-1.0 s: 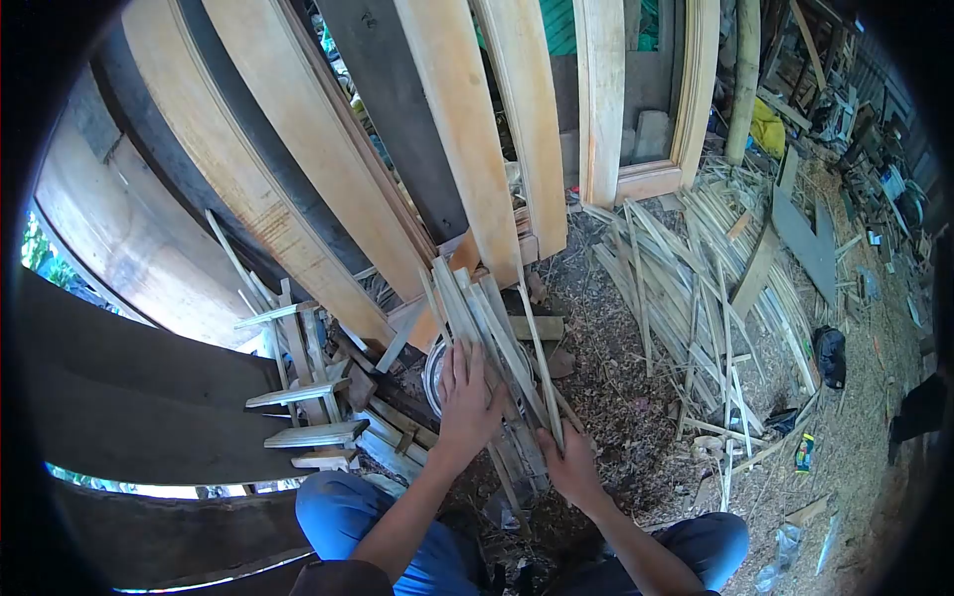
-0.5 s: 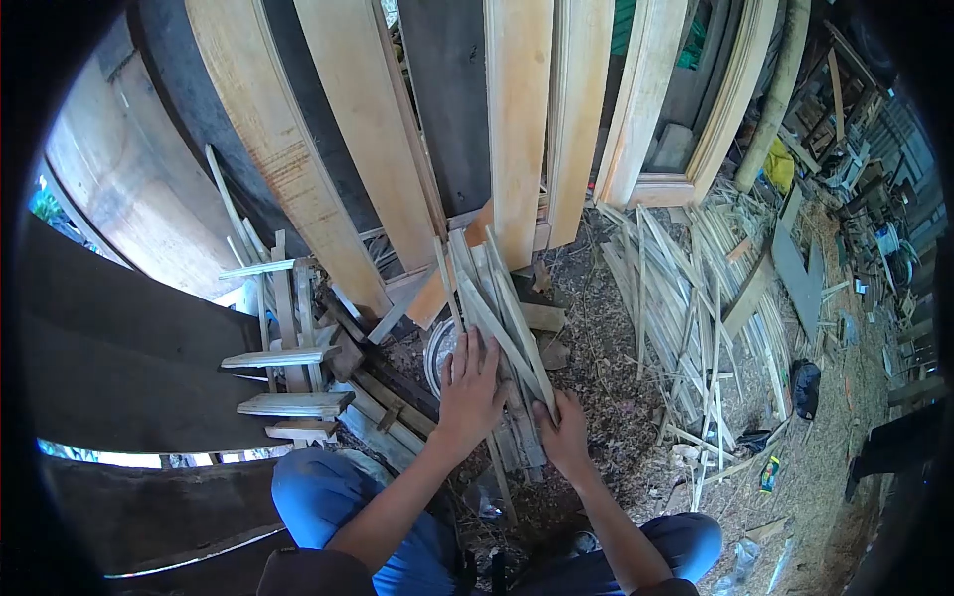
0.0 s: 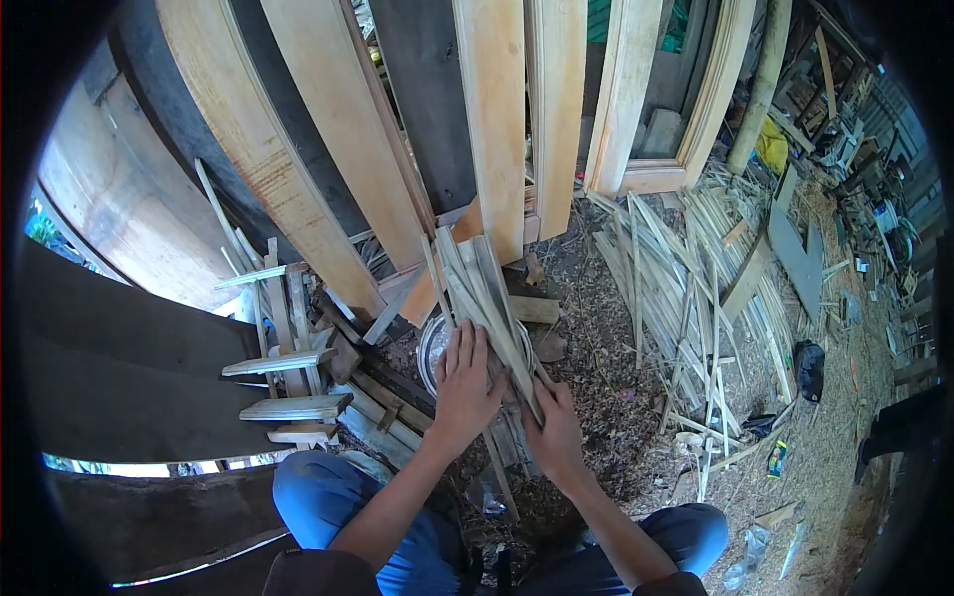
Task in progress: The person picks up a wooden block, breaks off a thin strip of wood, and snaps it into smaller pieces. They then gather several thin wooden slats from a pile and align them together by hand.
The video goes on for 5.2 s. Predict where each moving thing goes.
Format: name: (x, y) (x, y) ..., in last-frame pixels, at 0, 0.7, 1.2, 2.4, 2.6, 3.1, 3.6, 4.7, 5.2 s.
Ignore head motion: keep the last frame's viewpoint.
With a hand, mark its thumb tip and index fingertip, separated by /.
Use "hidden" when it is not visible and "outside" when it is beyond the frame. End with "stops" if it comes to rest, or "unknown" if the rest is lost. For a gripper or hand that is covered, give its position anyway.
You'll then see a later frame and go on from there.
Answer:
bundle of thin wooden slats: (481, 328) (482, 330) (483, 328) (478, 329) (477, 329) (480, 331) hidden (498, 347) (498, 347)
flat pointed wooden slat: (510, 316) (507, 321) (514, 318) (528, 327) (505, 323) (527, 310) (550, 300) (595, 379) (595, 379)
right hand: (525, 408)/(534, 378) (530, 401)/(531, 380) (535, 385)/(538, 362) (517, 382)/(529, 366) (511, 377)/(523, 368) (533, 361)/(534, 351) (558, 350)/(548, 354) (653, 403)/(670, 388) (653, 419)/(671, 404)

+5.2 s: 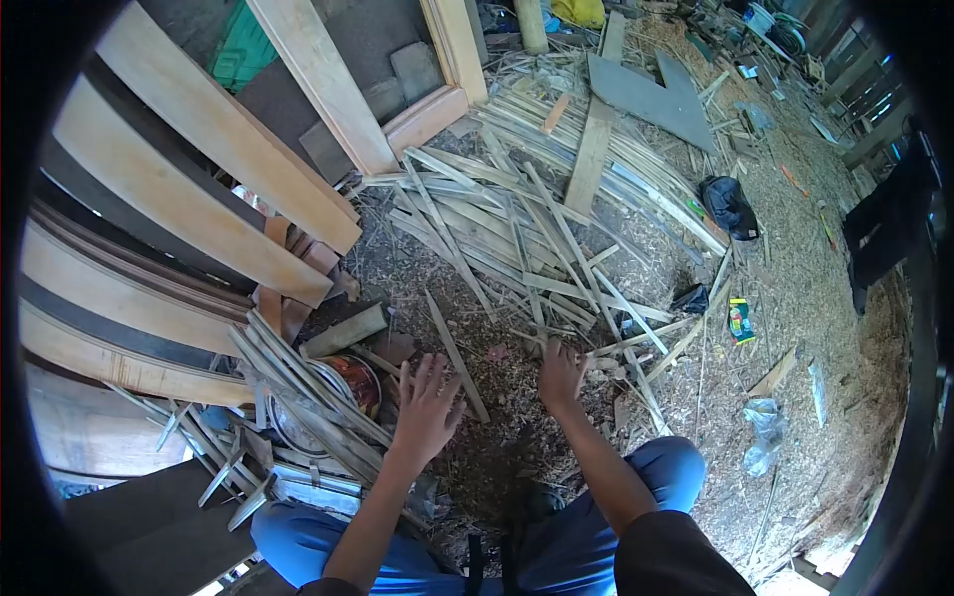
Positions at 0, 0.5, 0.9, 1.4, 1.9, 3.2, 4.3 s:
bundle of thin wooden slats: (313, 399) (313, 399) (297, 389) (298, 385) (292, 380) (290, 376) (298, 408)
long thin wooden slats: (526, 276) (407, 310) (294, 382) hidden hidden hidden hidden
left hand: (461, 405)/(459, 377) (406, 416)/(402, 383) (321, 436)/(312, 411) (298, 423)/(297, 410) (274, 397)/(263, 378) (265, 401)/(266, 385) (337, 441)/(332, 406)
right hand: (546, 360)/(557, 336) (447, 413)/(464, 372) (374, 442)/(375, 428) (381, 430)/(382, 413) (370, 430)/(361, 403) (351, 469)/(340, 406) (386, 457)/(343, 413)

